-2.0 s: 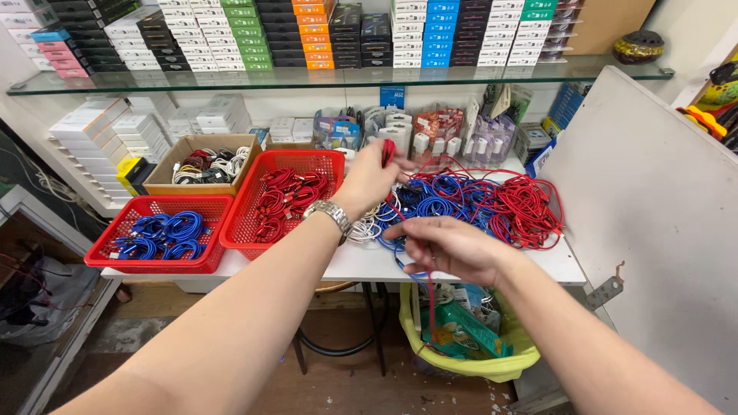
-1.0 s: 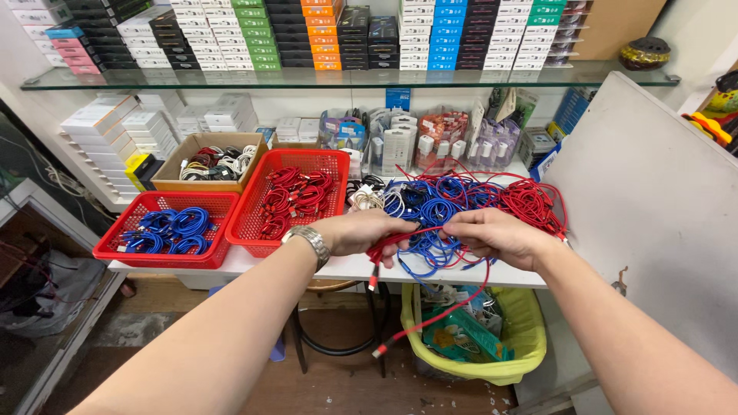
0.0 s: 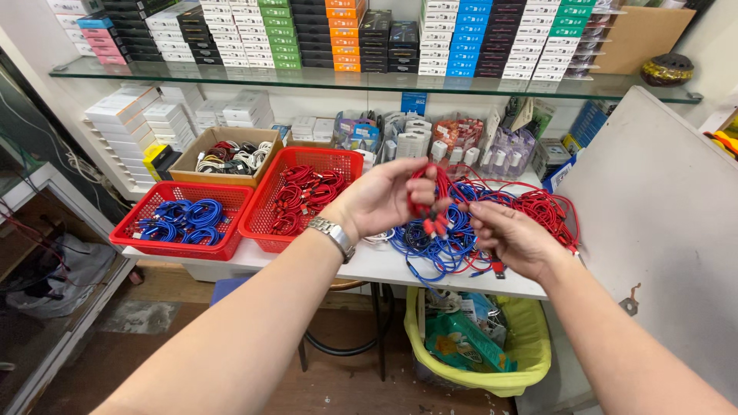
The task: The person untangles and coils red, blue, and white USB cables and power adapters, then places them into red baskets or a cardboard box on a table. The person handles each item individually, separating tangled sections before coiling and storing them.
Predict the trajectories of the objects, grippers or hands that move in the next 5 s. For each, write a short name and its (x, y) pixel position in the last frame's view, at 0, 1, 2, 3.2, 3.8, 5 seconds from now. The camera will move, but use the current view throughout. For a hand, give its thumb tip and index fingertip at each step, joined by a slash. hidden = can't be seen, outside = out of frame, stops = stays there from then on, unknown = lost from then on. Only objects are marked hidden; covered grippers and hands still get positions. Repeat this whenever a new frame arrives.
red multi-head USB cable: (430, 201) (424, 226) (445, 221) (289, 211) (278, 210) (290, 214)
white power adapter with cable: (374, 205) (374, 205) (374, 205) (374, 205) (374, 205) (391, 199)
left hand: (422, 158)/(424, 176) (433, 202)/(426, 220) (430, 218)/(418, 214) (287, 217)/(277, 208) (290, 236)/(282, 233) (381, 210)/(371, 204)
right hand: (475, 210)/(466, 213) (447, 214)/(442, 204) (452, 217)/(460, 208) (313, 207)/(314, 202) (299, 218)/(301, 214) (409, 187)/(401, 191)

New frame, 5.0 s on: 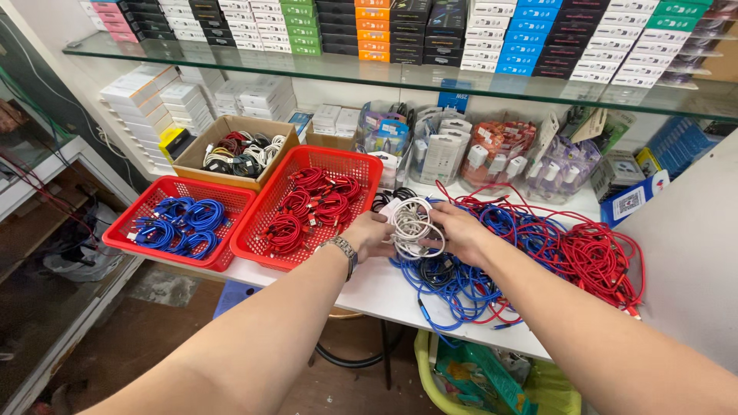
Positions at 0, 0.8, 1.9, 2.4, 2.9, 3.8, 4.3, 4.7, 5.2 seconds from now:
white power adapter with cable: (406, 221) (422, 211) (445, 207) (482, 236) (444, 252) (447, 257) (450, 257) (476, 244) (451, 251)
left hand: (394, 230)/(385, 219) (403, 175)/(409, 185) (452, 199)/(452, 190) (433, 124)/(461, 148) (439, 133)/(448, 139) (460, 126)/(467, 145) (467, 172)/(472, 182) (468, 220)/(475, 197) (496, 202)/(511, 217)
right hand: (428, 211)/(419, 212) (446, 195)/(435, 193) (554, 145)/(536, 149) (502, 124)/(479, 133) (566, 167)/(544, 166) (482, 197)/(487, 158) (488, 182)/(481, 177) (506, 135)/(492, 136) (574, 122)/(541, 130)

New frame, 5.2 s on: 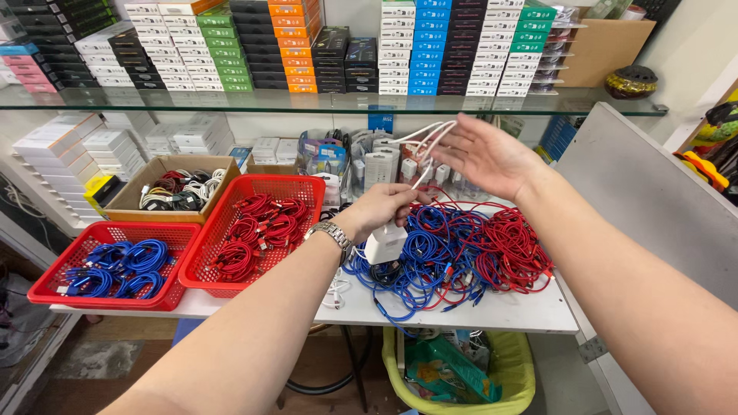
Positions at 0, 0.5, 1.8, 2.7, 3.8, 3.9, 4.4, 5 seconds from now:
white power adapter with cable: (386, 240) (382, 234) (370, 243) (368, 247) (341, 249) (350, 248) (343, 243) (378, 265)
left hand: (416, 193)/(430, 204) (386, 156)/(414, 165) (378, 167)/(382, 189) (390, 185)/(379, 206) (359, 179)/(363, 199) (363, 179)/(361, 196) (365, 169)/(372, 185) (380, 178)/(391, 190)
right hand: (457, 120)/(437, 130) (426, 181)/(410, 189) (411, 227)/(429, 199) (399, 190)/(388, 177) (398, 219)/(398, 214) (404, 224)/(399, 215) (457, 220)/(455, 191) (425, 180)/(409, 186)

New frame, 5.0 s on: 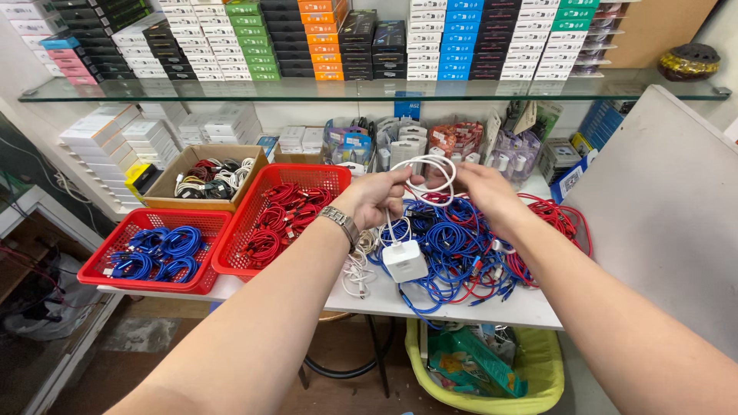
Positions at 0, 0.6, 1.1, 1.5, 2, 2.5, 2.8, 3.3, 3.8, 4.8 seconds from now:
white power adapter with cable: (404, 257) (379, 261) (370, 277) (389, 287) (351, 259) (381, 288) (389, 283) (377, 252) (389, 267) (393, 285)
left hand: (406, 168)/(418, 180) (421, 179)/(389, 167) (415, 179)/(418, 200) (406, 179)/(416, 193) (368, 158)/(384, 174) (434, 195)/(448, 215) (420, 139)/(450, 156) (388, 135)/(408, 134) (409, 157)/(430, 155) (414, 255)/(415, 268)
right hand: (454, 170)/(437, 176) (446, 183)/(439, 169) (454, 186)/(446, 180) (466, 190)/(468, 199) (526, 210)/(523, 221) (493, 194)/(496, 193) (444, 236)/(435, 234) (430, 250)/(423, 262) (535, 191)/(527, 192) (510, 111)/(495, 122)

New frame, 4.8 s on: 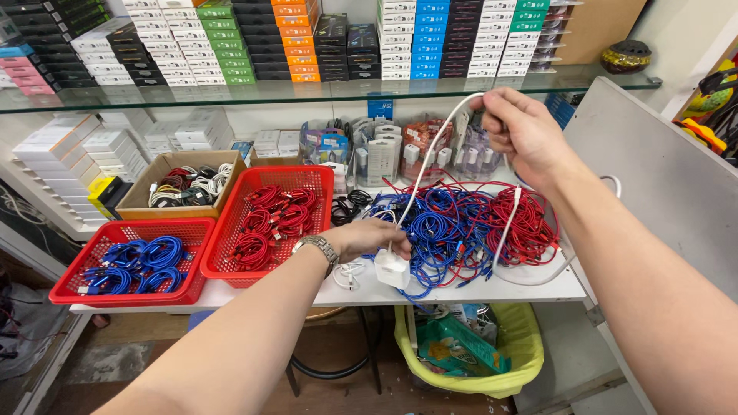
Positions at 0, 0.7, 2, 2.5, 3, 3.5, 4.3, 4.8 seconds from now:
white power adapter with cable: (392, 269) (377, 211) (386, 202) (371, 205) (342, 206) (342, 213) (316, 211) (322, 208)
left hand: (408, 240)/(409, 253) (350, 159)/(363, 152) (356, 139)/(369, 137) (332, 146)/(342, 142) (306, 149)/(315, 144) (302, 163)/(309, 156) (265, 170)/(273, 165) (287, 148)/(297, 148)
right hand: (490, 98)/(477, 108) (444, 198)/(441, 206) (419, 192)/(420, 190) (426, 168)/(411, 168) (440, 154)/(436, 155) (472, 149)/(465, 160) (495, 165)/(493, 166) (354, 229)/(342, 219)

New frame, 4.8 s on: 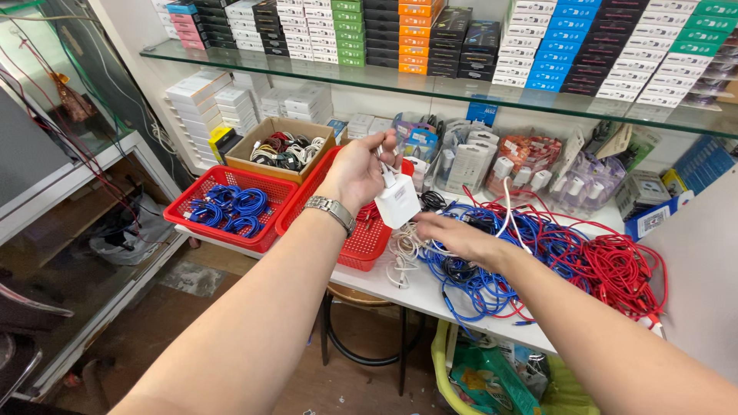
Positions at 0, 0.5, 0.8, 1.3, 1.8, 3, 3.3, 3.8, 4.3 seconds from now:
white power adapter with cable: (397, 201) (378, 202) (392, 221) (412, 231) (394, 219) (352, 252) (354, 238) (369, 213) (400, 196)
left hand: (380, 133)/(390, 136) (364, 141)/(380, 140) (402, 161)/(420, 173) (404, 155)/(411, 168) (369, 139)/(380, 150) (376, 183)/(384, 208) (352, 155)/(363, 174) (377, 140)/(386, 153) (390, 119)/(402, 132)
right hand: (421, 230)/(413, 217) (440, 215)/(431, 220) (426, 183)/(413, 197) (468, 162)/(458, 169) (460, 121)/(463, 125) (386, 183)/(386, 186) (411, 151)/(400, 153) (426, 115)/(427, 111) (446, 146)/(445, 140)

